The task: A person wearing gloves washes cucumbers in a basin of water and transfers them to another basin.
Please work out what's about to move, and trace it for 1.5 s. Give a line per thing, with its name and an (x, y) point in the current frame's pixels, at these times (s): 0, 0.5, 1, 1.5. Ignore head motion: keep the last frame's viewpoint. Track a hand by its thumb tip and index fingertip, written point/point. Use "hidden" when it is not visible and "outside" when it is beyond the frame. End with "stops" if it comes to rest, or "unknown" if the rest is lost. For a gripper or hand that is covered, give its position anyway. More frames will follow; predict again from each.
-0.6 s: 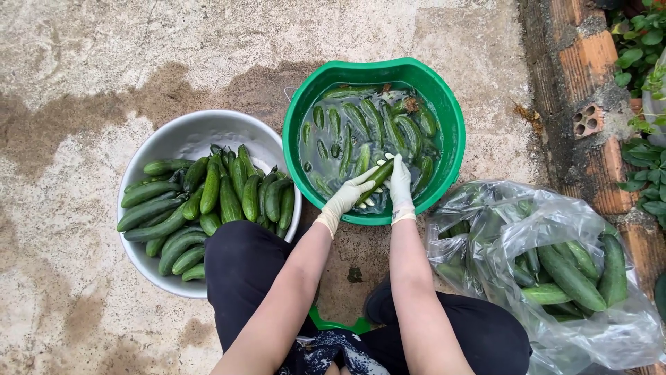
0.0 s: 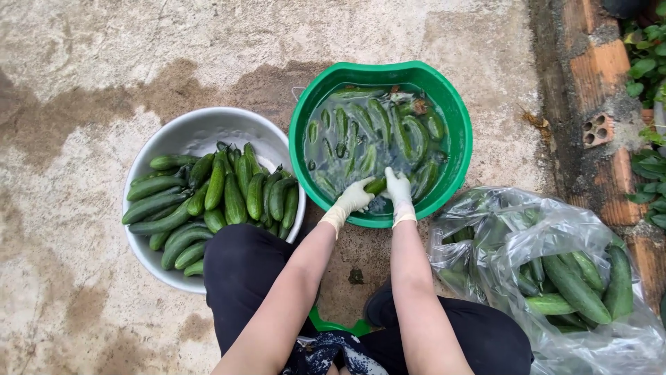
green cucumber: (376, 185) (313, 110) (176, 206) (192, 205)
left hand: (375, 194)/(375, 178) (297, 122)/(311, 109) (177, 227)/(158, 210) (210, 255)/(187, 248)

